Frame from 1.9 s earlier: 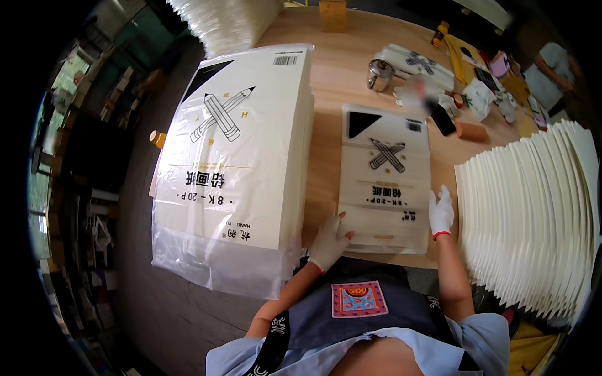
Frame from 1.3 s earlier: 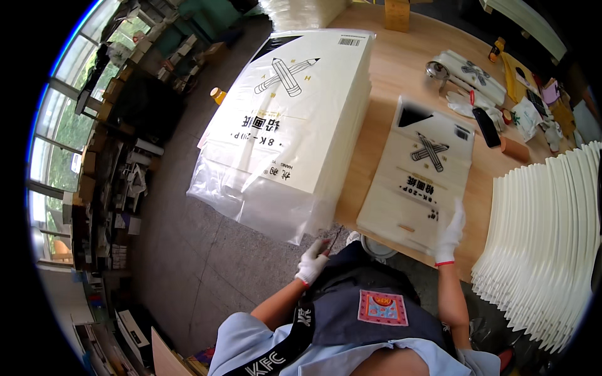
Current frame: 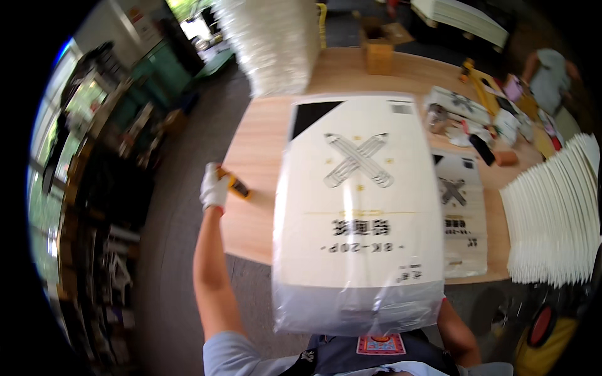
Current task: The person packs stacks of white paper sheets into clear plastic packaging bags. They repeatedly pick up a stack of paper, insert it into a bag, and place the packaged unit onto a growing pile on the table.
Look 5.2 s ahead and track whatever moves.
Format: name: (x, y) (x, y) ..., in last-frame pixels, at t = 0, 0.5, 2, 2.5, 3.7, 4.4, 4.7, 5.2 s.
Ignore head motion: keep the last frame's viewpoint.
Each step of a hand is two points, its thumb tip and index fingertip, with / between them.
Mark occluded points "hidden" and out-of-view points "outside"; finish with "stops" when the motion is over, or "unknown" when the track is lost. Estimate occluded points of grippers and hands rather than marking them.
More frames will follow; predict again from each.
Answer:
yellow drink bottle: (235, 185) (397, 32) (415, 107) stops
pile of bagged paper packs: (359, 207) (359, 207) (327, 211) (326, 196) (384, 212) stops
stack of empty printed plastic bags: (459, 211) (459, 211) (459, 211) (459, 211) (476, 218) (489, 234) stops
clear printed plastic bag: hidden hidden hidden hidden (451, 210) (450, 212) (453, 213) (461, 218)
left hand: (224, 174)/(218, 166) outside (261, 243)/(249, 237) (252, 233)/(246, 230) (416, 242)/(409, 224) (445, 270)/(445, 260) (446, 255)/(444, 253) (460, 250)/(457, 249)
right hand: (424, 261)/(425, 251) (454, 241)/(452, 231) (383, 244)/(382, 227) (375, 226)/(376, 210) (478, 259)/(485, 250) (412, 348)/(413, 348) (423, 343)/(422, 343) (469, 248)/(463, 244)

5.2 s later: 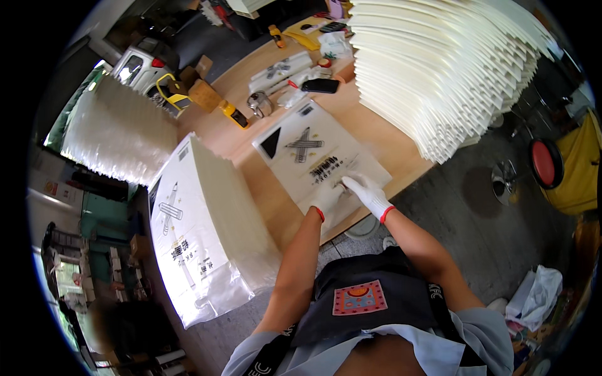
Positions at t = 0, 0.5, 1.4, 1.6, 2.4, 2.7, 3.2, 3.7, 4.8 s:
clear printed plastic bag: (320, 163) (322, 163) (355, 169) (360, 160) (395, 116) (356, 163) (319, 99) (302, 141) (320, 153)
bundle of white paper sheets: hidden hidden outside outside (446, 1) (380, 52) (380, 52) (341, 142) (328, 156)
left hand: (348, 186)/(349, 186) (351, 184)/(353, 184) (401, 193)/(407, 178) (388, 168)/(393, 155) outside/(403, 12) (277, 31)/(294, 35) (388, 128)/(360, 74) (277, 122)/(284, 105) (389, 180)/(397, 166)
right hand: (348, 180)/(349, 178) (356, 174)/(357, 177) (349, 180)/(354, 171) (388, 182)/(387, 170) (486, 44)/(483, 26) (483, 40)/(484, 24) (373, 94)/(367, 73) (404, 161)/(407, 152) (349, 186)/(342, 173)

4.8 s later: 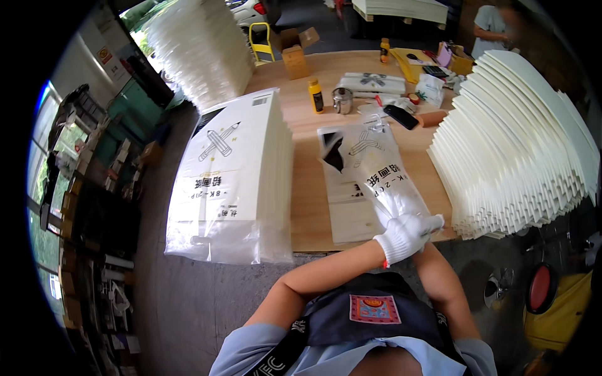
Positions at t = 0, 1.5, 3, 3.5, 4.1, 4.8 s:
clear printed plastic bag: (381, 174) (359, 217) (208, 176) (219, 163) stops
bundle of white paper sheets: (384, 180) (361, 212) (199, 172) (219, 158) stops
clear printed plastic bag: hidden hidden (358, 178) (358, 178) (369, 177) (372, 179)
left hand: (425, 230)/(437, 222) (311, 257)/(306, 258) (175, 211)/(174, 199) (212, 245)/(214, 236) (376, 225)/(370, 222) (368, 209)/(372, 212)
right hand: (385, 215)/(384, 201) (405, 263)/(400, 270) (256, 174)/(275, 163) (251, 258)/(236, 237) (375, 273)/(376, 266) (382, 213)/(373, 212)

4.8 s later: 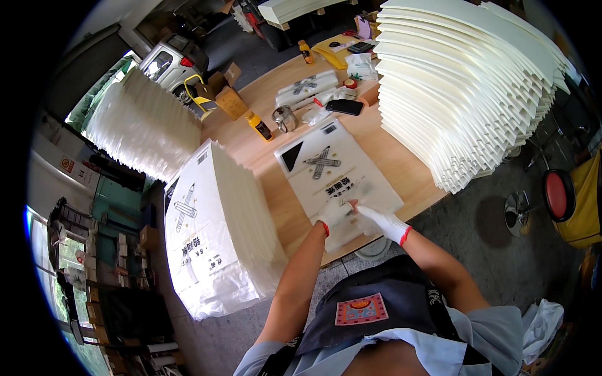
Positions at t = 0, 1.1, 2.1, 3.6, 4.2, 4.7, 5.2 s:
clear printed plastic bag: (334, 181) (378, 181) (376, 167) (337, 165) (337, 199) (350, 224) (347, 209)
bundle of white paper sheets: hidden (489, 24) (443, 74) (362, 189) (348, 208) (354, 228) (348, 207)
left hand: (350, 208)/(356, 208) (402, 190)/(406, 180) (357, 46)/(368, 52) (378, 223)/(388, 214) (376, 249)/(380, 244) (332, 288)/(325, 291) (331, 275)/(326, 274)
right hand: (362, 206)/(355, 208) (397, 218)/(393, 208) (519, 74)/(520, 42) (379, 195)/(369, 191) (395, 219)/(397, 204) (418, 266)/(422, 262) (417, 252)/(423, 252)

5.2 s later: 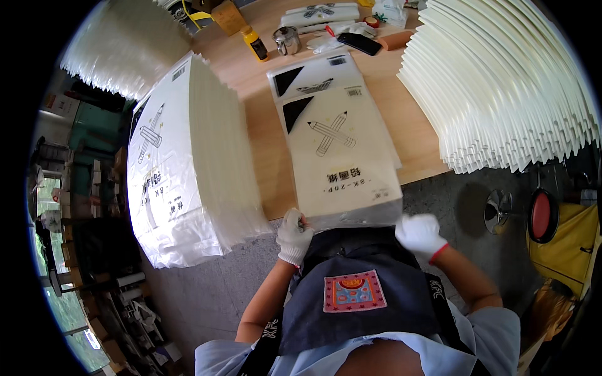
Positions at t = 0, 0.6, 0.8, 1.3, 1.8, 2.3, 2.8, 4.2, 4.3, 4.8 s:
clear printed plastic bag: (340, 158) (329, 174) (328, 172) (152, 183) (135, 193) (143, 173) stops
bundle of white paper sheets: (340, 155) (329, 165) (328, 163) (153, 164) (135, 179) (144, 161) stops
clear printed plastic bag: hidden hidden hidden (327, 120) (327, 120) (327, 120) (330, 121) (395, 132) (391, 132) (413, 122)
left hand: (306, 227)/(301, 225) (295, 237)/(295, 235) (305, 229)/(308, 230) (156, 247)/(161, 239) (144, 233)/(139, 220) (320, 211)/(320, 211) (349, 167)/(345, 164) (426, 181)/(435, 170) (415, 143)/(421, 134) (443, 62)/(446, 53)
right hand: (404, 223)/(409, 225) (382, 222)/(381, 222) (395, 229)/(393, 230) (266, 162)/(260, 169) (187, 182)/(217, 187) (337, 233)/(345, 227) (364, 215)/(368, 216) (407, 187)/(407, 176) (467, 173)/(468, 164) unknown

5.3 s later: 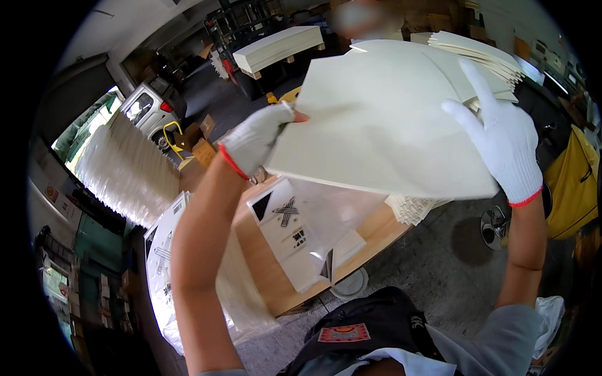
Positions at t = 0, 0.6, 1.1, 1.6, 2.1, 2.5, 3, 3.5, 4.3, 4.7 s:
clear printed plastic bag: (334, 216) (279, 195) (269, 241) (285, 226) (297, 249) (309, 249) (313, 257) (318, 255) (175, 273) (175, 273)
bundle of white paper sheets: (376, 132) (353, 127) (298, 226) (312, 238) (311, 262) (319, 267) (313, 254) (316, 249) (173, 265) (173, 265)
left hand: (302, 115)/(311, 118) (343, 210)/(332, 161) (250, 234)/(244, 212) (321, 281)/(325, 273) (337, 281)/(341, 274) (299, 310)/(294, 313) (313, 323)/(307, 322) (310, 298)/(309, 297) (220, 334)/(218, 333) (329, 266)/(324, 264)
right hand: (442, 119)/(442, 85) (356, 170)/(358, 162) (352, 233)/(353, 227) (329, 236)/(325, 233) (354, 271)/(346, 257) (372, 283)/(379, 278) (376, 283)/(385, 284) (369, 264)/(367, 269) (236, 296)/(252, 296) (349, 295)/(357, 297)

